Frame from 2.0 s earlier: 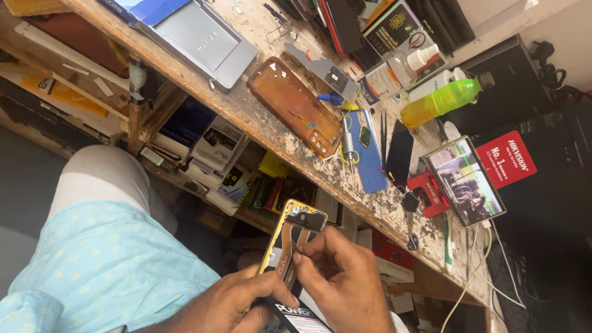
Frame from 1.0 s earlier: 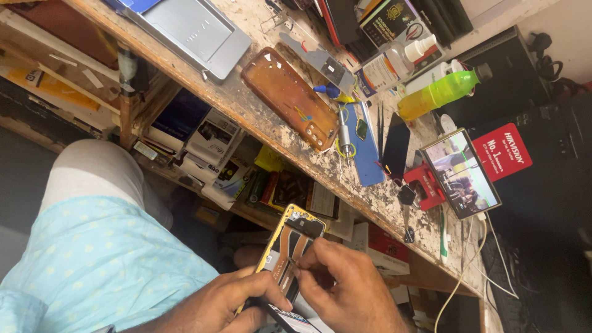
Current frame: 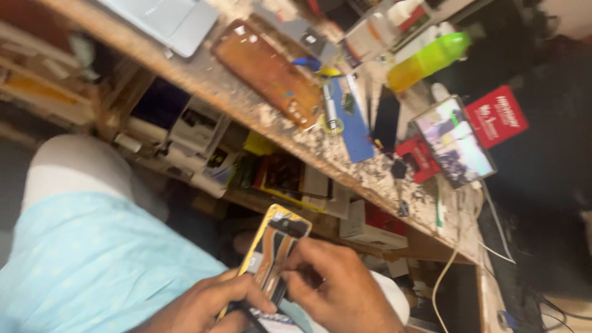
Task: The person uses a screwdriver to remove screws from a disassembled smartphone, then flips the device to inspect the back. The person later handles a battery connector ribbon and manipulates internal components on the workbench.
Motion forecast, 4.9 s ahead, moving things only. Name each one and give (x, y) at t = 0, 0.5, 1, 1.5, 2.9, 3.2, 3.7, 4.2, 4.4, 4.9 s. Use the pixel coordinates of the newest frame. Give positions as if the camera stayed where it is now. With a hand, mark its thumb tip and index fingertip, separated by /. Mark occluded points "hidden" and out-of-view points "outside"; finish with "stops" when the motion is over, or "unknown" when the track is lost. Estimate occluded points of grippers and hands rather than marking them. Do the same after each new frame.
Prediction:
opened yellow-framed smartphone with battery: (269, 264) (271, 263) (267, 254) (280, 245) (304, 221) (321, 220) (325, 222) (322, 225) (319, 225) (317, 228)
left hand: (236, 320)/(259, 310) (245, 320)/(262, 309) (252, 307)/(262, 298) (270, 294)/(275, 288) (290, 266)/(290, 261) (301, 265)/(300, 260) (309, 267)/(306, 263) (310, 268)/(307, 265) (308, 268)/(306, 264) (304, 268)/(302, 268)
right hand: (289, 280)/(294, 270) (289, 279)/(292, 271) (295, 276)/(299, 272) (302, 274)/(312, 271) (363, 193)/(371, 180) (338, 214)/(342, 195) (338, 217)/(342, 198) (336, 218)/(336, 201) (333, 216)/(333, 201) (329, 222)/(329, 214)

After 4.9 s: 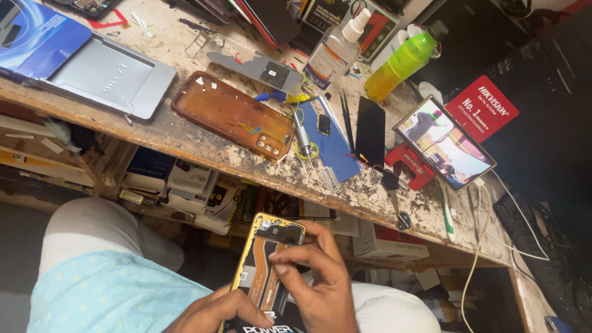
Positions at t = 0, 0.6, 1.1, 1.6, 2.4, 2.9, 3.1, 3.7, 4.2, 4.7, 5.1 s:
opened yellow-framed smartphone with battery: (265, 276) (266, 284) (261, 287) (259, 297) (254, 297) (246, 307) (246, 308) (248, 311) (243, 303) (249, 314) (257, 324)
left hand: (252, 327)/(257, 324) outside outside outside outside outside outside outside outside outside outside
right hand: (277, 267)/(277, 257) (277, 271)/(278, 255) (274, 270)/(284, 258) (266, 279)/(270, 270) (261, 279)/(270, 271) (253, 289)/(256, 281) (254, 291)/(255, 284) (255, 294)/(261, 285) (253, 300)/(255, 291) (265, 305)/(266, 299) (270, 304)/(276, 298)

